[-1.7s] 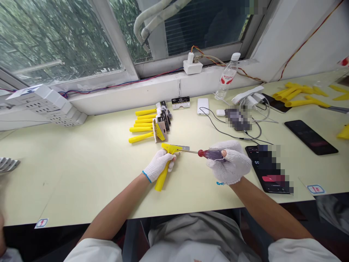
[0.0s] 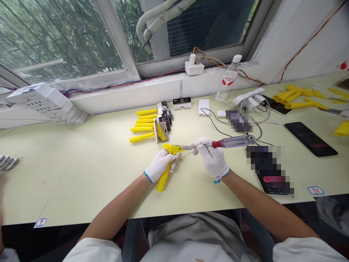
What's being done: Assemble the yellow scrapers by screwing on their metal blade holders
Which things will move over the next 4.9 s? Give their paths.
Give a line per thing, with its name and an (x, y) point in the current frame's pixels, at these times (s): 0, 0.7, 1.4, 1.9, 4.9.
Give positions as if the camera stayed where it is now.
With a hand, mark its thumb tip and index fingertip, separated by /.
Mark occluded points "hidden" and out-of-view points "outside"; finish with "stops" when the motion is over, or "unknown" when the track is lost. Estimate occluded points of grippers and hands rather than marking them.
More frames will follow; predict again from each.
screwdriver with purple and red handle: (218, 144) (214, 145) (200, 130) (185, 121) hidden
left hand: (175, 158)/(176, 160) (176, 159)/(176, 161) (175, 156)/(175, 158) (173, 154)/(173, 153) (171, 157)/(172, 155)
right hand: (200, 145)/(195, 147) (197, 146)/(193, 147) (186, 139)/(182, 140) (176, 115)/(179, 108) unknown

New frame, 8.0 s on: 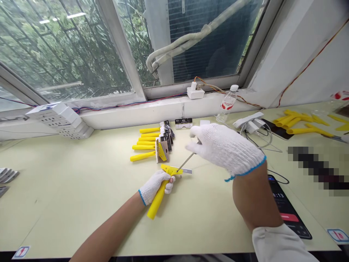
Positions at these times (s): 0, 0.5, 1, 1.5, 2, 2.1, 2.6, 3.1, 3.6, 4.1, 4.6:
yellow scraper: (161, 191) (161, 190) (162, 190) (160, 196) (160, 199) (161, 198) (161, 198) (160, 200) (161, 202) stops
screwdriver with purple and red handle: (195, 154) (201, 155) (223, 162) (204, 166) stops
metal scraper blade: (187, 171) (186, 170) (186, 168) (190, 177) (184, 178) (185, 177) (182, 176) (181, 178) stops
left hand: (172, 180)/(174, 178) (172, 178)/(171, 177) (172, 178)/(170, 177) (173, 185)/(171, 185) (174, 190)/(174, 192) (175, 190)/(173, 192) (174, 191)/(174, 194) (174, 196)/(174, 198) (175, 198)/(176, 200) (179, 193)/(176, 200) (179, 194)/(175, 200)

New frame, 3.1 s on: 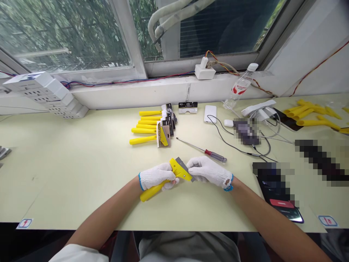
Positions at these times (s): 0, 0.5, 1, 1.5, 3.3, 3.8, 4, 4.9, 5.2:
yellow scraper: (160, 184) (161, 186) (162, 186) (162, 187) (161, 173) (161, 173) (161, 173) (161, 174) (159, 172)
screwdriver with purple and red handle: (207, 151) (207, 151) (207, 151) (207, 151) (226, 148) (220, 153) (219, 153) (217, 150) (210, 153)
metal scraper blade: (182, 164) (180, 164) (180, 164) (180, 164) (168, 147) (168, 147) (168, 147) (169, 149) (166, 147)
left hand: (175, 181)/(174, 182) (175, 182)/(176, 184) (180, 178)/(176, 184) (179, 179)/(175, 184) (172, 157)/(170, 163) (171, 157)/(170, 164) (171, 157)/(170, 164) (171, 158)/(170, 167) (168, 158)/(168, 165)
right hand: (189, 172)/(188, 176) (187, 171)/(186, 174) (187, 172)/(186, 173) (188, 172)/(186, 173) (233, 146)/(233, 147) (227, 151)/(228, 151) (225, 151)/(227, 151) (224, 143)/(226, 149) (215, 155)/(217, 152)

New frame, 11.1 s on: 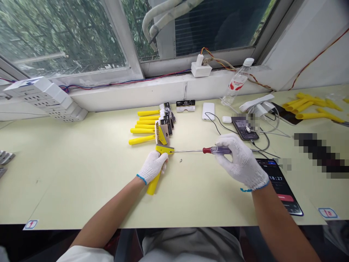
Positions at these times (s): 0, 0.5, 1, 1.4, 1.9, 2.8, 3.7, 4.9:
yellow scraper: (158, 171) (158, 171) (158, 171) (158, 171) (158, 172) (158, 171) (159, 170) (164, 168)
metal scraper blade: (165, 146) (166, 147) (166, 147) (166, 147) (166, 147) (165, 146) (168, 145) (178, 146)
left hand: (167, 157)/(166, 163) (167, 157)/(167, 163) (168, 157)/(166, 163) (167, 157)/(166, 163) (167, 157)/(167, 163) (167, 156)/(166, 163) (170, 156)/(170, 160) (175, 161)/(174, 156)
right hand: (217, 154)/(216, 147) (216, 153)/(216, 144) (215, 154)/(215, 146) (214, 152)/(217, 145) (213, 153)/(213, 149) (210, 156)/(212, 154) (201, 158)/(206, 158) unknown

